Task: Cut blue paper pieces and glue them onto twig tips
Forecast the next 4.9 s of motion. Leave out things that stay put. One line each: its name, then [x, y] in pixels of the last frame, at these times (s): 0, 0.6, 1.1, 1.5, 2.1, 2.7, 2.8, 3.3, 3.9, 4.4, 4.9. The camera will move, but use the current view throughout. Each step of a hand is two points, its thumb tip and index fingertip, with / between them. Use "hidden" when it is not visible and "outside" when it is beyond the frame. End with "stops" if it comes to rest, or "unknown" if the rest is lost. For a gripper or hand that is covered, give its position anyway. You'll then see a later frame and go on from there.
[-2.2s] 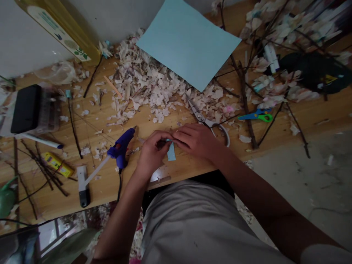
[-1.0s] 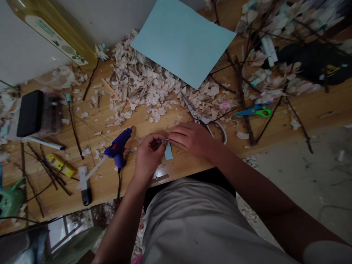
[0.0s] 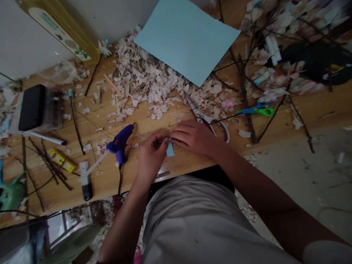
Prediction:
thin brown twig: [211, 123] [211, 124] [210, 123] [208, 123] [207, 123] [178, 145] [177, 145] [184, 153] [169, 120] [168, 101] [165, 107]
small light blue paper strip: [171, 149] [170, 150] [170, 150] [171, 151] [171, 153] [170, 153] [170, 153] [172, 160] [157, 128] [155, 108] [155, 111]
left hand: [169, 139]/[169, 137] [170, 144]/[169, 138] [168, 144]/[169, 142] [169, 147]/[169, 144] [169, 147]/[170, 145] [168, 148]/[169, 146] [168, 149]/[169, 147] [170, 157]/[172, 153] [155, 121]/[156, 120] [148, 99]/[153, 101] unknown
right hand: [170, 140]/[171, 138] [175, 134]/[174, 134] [173, 136]/[174, 137] [172, 142]/[180, 140] [176, 137]/[172, 137] [181, 142]/[181, 142] [181, 143]/[181, 143] [187, 153]/[186, 152] [176, 121]/[172, 121] [174, 103]/[168, 101] [172, 108]/[166, 106]

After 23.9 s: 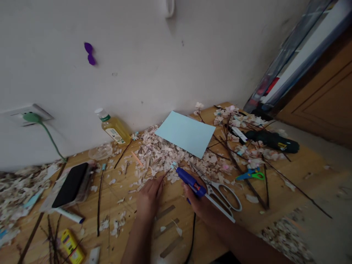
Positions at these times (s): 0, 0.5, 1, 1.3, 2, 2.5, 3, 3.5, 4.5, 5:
thin brown twig: [164, 177] [163, 177] [161, 178] [156, 179] [159, 201] [161, 212] [154, 208] [159, 212] [161, 214] [161, 214]
small light blue paper strip: [174, 165] [174, 166] [173, 164] [168, 162] [165, 163] [163, 165] [166, 167] stops
blue hot glue gun: hidden [191, 183] [192, 185] [192, 186] [187, 186] [184, 184] stops
left hand: [163, 183]/[164, 175] [162, 184]/[164, 176] [161, 183]/[163, 175] [158, 181]/[159, 173] [164, 180]/[165, 184] [164, 180]/[167, 185] [163, 179]/[168, 183] stops

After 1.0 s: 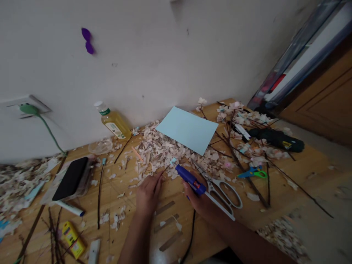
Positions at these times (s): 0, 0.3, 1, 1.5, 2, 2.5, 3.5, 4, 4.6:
thin brown twig: [162, 174] [156, 174] [159, 197] [161, 208] [154, 204] [158, 207] [161, 210] [161, 209] [157, 209]
small light blue paper strip: [174, 161] [168, 158] [166, 159] [164, 161] [167, 163] stops
blue hot glue gun: [193, 182] [193, 183] [188, 182] [185, 181] [183, 183] stops
left hand: [161, 179]/[163, 171] [158, 177]/[160, 169] [165, 176]/[165, 180] [164, 176]/[167, 181] [164, 175]/[168, 180] [164, 177]/[169, 180] [165, 178]/[169, 181] [165, 178]/[170, 181] [164, 178]/[167, 182]

